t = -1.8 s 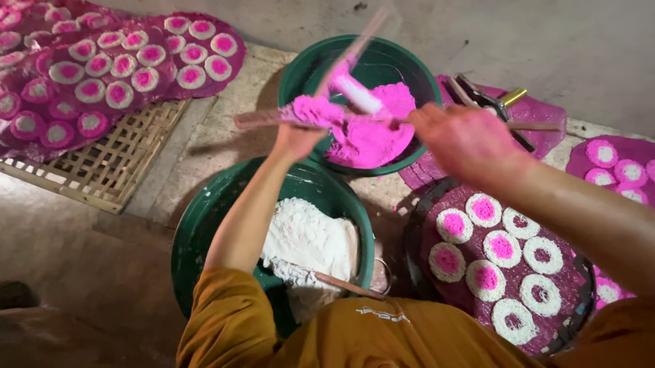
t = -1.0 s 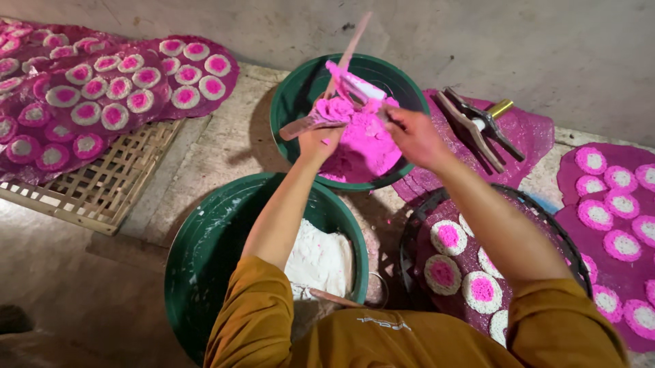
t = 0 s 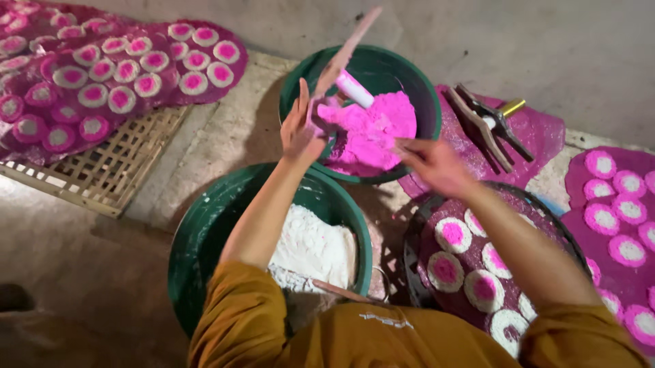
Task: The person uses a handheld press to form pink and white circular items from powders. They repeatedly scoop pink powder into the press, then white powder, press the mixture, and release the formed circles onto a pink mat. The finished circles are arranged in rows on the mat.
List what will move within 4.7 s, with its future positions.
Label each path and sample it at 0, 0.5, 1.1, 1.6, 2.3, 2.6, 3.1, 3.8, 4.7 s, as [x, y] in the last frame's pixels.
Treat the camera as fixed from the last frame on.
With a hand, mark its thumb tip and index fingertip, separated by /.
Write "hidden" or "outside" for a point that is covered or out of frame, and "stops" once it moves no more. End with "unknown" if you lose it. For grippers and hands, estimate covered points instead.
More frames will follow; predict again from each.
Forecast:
pink-stained wooden press with brass barrel: [322, 104] [341, 193] [303, 195] [288, 209] [259, 201] [275, 194] [271, 171] [431, 240] [639, 343]
wooden spatula coated in pink dough: [399, 149] [437, 204] [476, 223] [447, 234] [424, 221] [356, 245] [351, 232] [407, 168] hidden
left hand: [335, 117]/[301, 78] [363, 210]/[366, 173] [333, 202]/[316, 170] [317, 213]/[306, 183] [297, 206]/[279, 181] [292, 199]/[272, 171] [281, 180]/[253, 167] [402, 291]/[407, 253] [609, 359]/[589, 319]
right hand: [401, 156]/[396, 141] [408, 219]/[396, 206] [412, 229]/[409, 215] [400, 237]/[393, 226] [405, 237]/[381, 216] [354, 252]/[335, 226] [359, 239]/[345, 223] [491, 211]/[484, 138] outside

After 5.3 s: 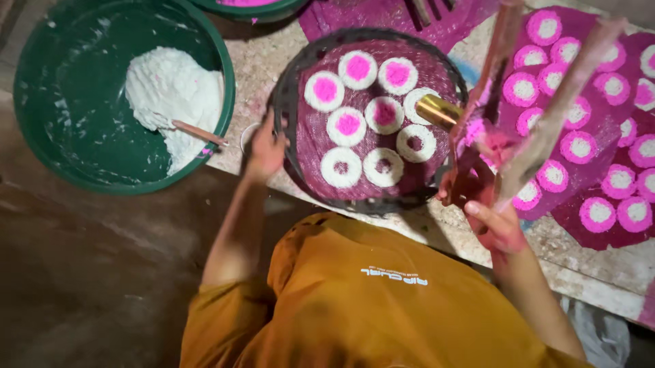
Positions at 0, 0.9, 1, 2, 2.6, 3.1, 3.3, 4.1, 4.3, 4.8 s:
pink-stained wooden press with brass barrel: [496, 143] [369, 121] [362, 120] [387, 147] [390, 145] [431, 144] [421, 145] [454, 120] [449, 120] [525, 44]
maroon mesh mat with nine white and pink rounds: [377, 120] [354, 102] stops
round black woven tray: [370, 121] [345, 104] stops
left hand: [282, 133]/[274, 103] [250, 50]/[272, 30] [250, 48]/[272, 35] [288, 61]/[308, 49] [315, 55]/[331, 59] [360, 43]/[377, 45] [367, 47]/[379, 55] [403, 11]/[416, 19] [404, 15]/[416, 26] outside
right hand: [470, 211]/[455, 169] [385, 119]/[369, 153] [382, 119]/[369, 155] [420, 154]/[393, 182] [404, 161]/[396, 185] [459, 162]/[438, 197] [442, 158]/[428, 190] [472, 136]/[457, 169] [468, 134]/[456, 165] [536, 69]/[498, 69]

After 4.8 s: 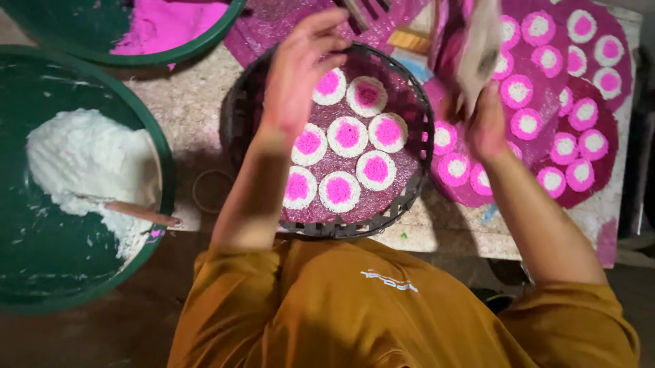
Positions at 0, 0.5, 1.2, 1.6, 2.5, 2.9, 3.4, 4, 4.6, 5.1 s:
pink-stained wooden press with brass barrel: [466, 51] outside [415, 26] stops
maroon mesh mat with nine white and pink rounds: [343, 138] [343, 138] [337, 154] [325, 158] [314, 166] [375, 185] [595, 258] [594, 226] stops
round black woven tray: [327, 140] [327, 140] [327, 140] [327, 140] [327, 140] [327, 140] [327, 140] [327, 140] [404, 183] [382, 175]
left hand: [321, 44]/[337, 22] [242, 211]/[246, 197] [265, 185]/[248, 164] [242, 168]/[235, 171] [239, 173]/[229, 147] [312, 174]/[323, 168] [565, 210]/[572, 208] [501, 193]/[509, 182] [316, 222]/[299, 207] [298, 181]/[283, 157]
right hand: [494, 81]/[458, 84] [393, 24]/[416, 23] [403, 126]/[415, 116] [398, 130]/[405, 125] [388, 135]/[391, 133] [474, 156]/[471, 154] outside outside [439, 58]/[454, 45] [367, 47]/[391, 11]

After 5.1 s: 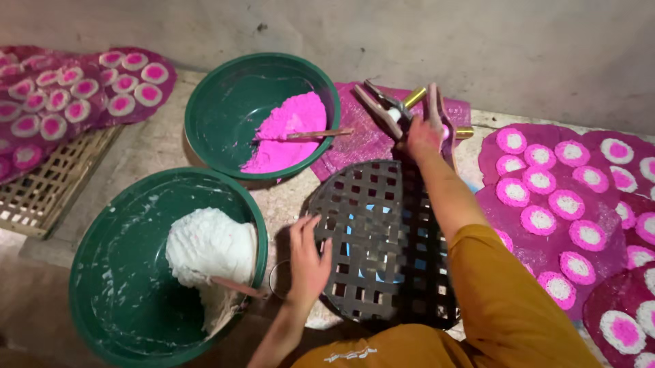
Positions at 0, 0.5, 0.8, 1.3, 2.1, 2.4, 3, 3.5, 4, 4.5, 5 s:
dark and pale wooden press with brass barrel: [393, 114] [492, 140] [594, 227] [630, 263] [553, 280] [556, 293] [528, 287] [560, 303] [651, 287] [559, 245] [414, 266]
round bright pink mesh mat: [368, 131] [368, 131] [387, 116] [385, 115] [446, 117] [426, 204] [398, 224] [397, 226] [408, 226] stops
thin white ring mould: [286, 280] [286, 280] [286, 280] [286, 280] [286, 280] [286, 280] [286, 280] [286, 280] [319, 284] [391, 278] [386, 282]
left hand: [327, 240]/[316, 218] [358, 128]/[343, 124] [349, 120]/[324, 135] [363, 127]/[351, 126] [437, 181]/[488, 165] [401, 271]/[437, 261] [372, 297]/[388, 292] [386, 304]/[399, 297] [340, 304]/[337, 298] [401, 309]/[402, 302] [305, 245]/[333, 250]
right hand: [398, 145]/[417, 120] [470, 187]/[487, 161] [548, 263]/[568, 245] [579, 291]/[603, 283] [529, 317]/[537, 295] [529, 329]/[539, 311] [508, 324]/[512, 292] [528, 335]/[530, 317] [611, 327]/[619, 296] [579, 322]/[548, 287] [450, 279]/[459, 313]

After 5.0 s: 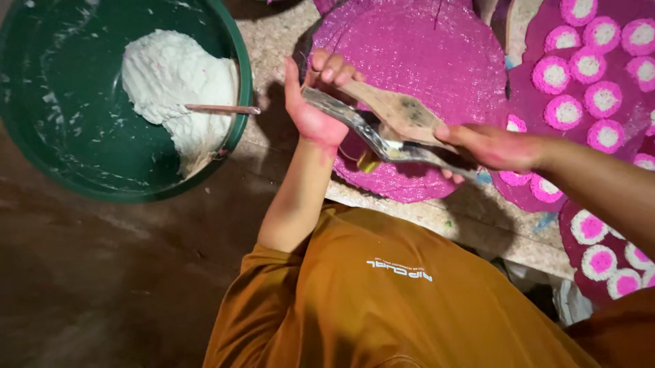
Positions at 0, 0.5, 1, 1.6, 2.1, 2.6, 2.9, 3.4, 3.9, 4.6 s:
dark and pale wooden press with brass barrel: [401, 125] [372, 118] [360, 107] [468, 104] [503, 91] [369, 230] [284, 238] [33, 77] outside outside
wooden spatula coated in white dough: [213, 108] [213, 108] [213, 108] [213, 108] [213, 108] [213, 108] [213, 108] [177, 90] [136, 69] [204, 115]
thin white ring mould: [373, 139] [363, 137] [352, 136] [349, 135] [359, 75] [329, 63] stops
left hand: [282, 59]/[316, 71] [266, 66]/[291, 81] [247, 46]/[276, 67] [360, 172]/[337, 108] [378, 121]/[356, 35] [350, 255]/[370, 217] [251, 231]/[273, 199] [43, 139]/[72, 110] outside outside
right hand: [440, 130]/[436, 169] [402, 124]/[415, 146] [385, 121]/[393, 122] [516, 127]/[485, 162] [522, 160]/[485, 154] [421, 241]/[400, 183] [311, 234]/[324, 224] outside [95, 62]/[100, 62] [160, 92]/[144, 107]

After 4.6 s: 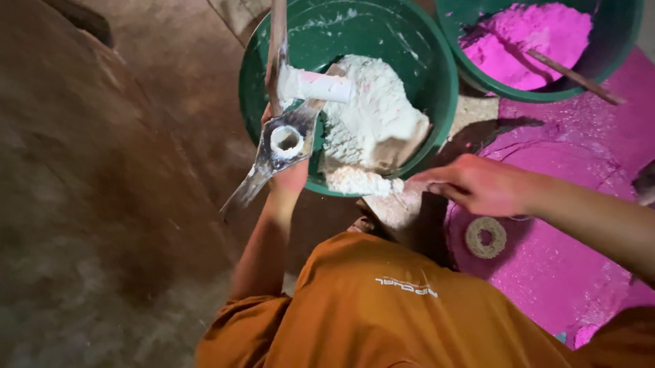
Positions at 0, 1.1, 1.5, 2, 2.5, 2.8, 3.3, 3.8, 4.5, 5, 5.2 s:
dark and pale wooden press with brass barrel: [285, 123] [382, 151] [368, 134] [332, 108] [356, 99] [350, 80] [332, 84] [588, 299] [603, 318] outside outside
wooden spatula coated in white dough: [404, 186] [404, 165] [448, 147] [452, 130] [421, 131] [390, 152] [400, 143] [345, 139] stops
round black woven tray: hidden hidden hidden hidden hidden hidden hidden hidden [586, 266] [538, 251] [563, 259]
round bright pink mesh mat: [548, 240] [548, 240] [548, 240] [548, 240] [548, 240] [548, 240] [548, 240] [548, 240] [548, 240] [537, 250] [568, 260]
left hand: [312, 125]/[286, 103] [402, 175]/[406, 126] [379, 141]/[377, 96] [365, 120]/[343, 81] [384, 105]/[369, 65] [371, 93]/[335, 48] [353, 126]/[349, 112] [510, 292]/[525, 266] [542, 294]/[567, 283] [475, 205]/[465, 184] [507, 249]/[521, 222]
right hand: [445, 192]/[413, 184] [450, 188]/[445, 176] [537, 188]/[513, 171] [515, 191]/[503, 144] [454, 165]/[443, 141] [419, 177]/[411, 146] [425, 168]/[407, 142] outside outside/[595, 334] outside/[651, 356] outside/[640, 354]

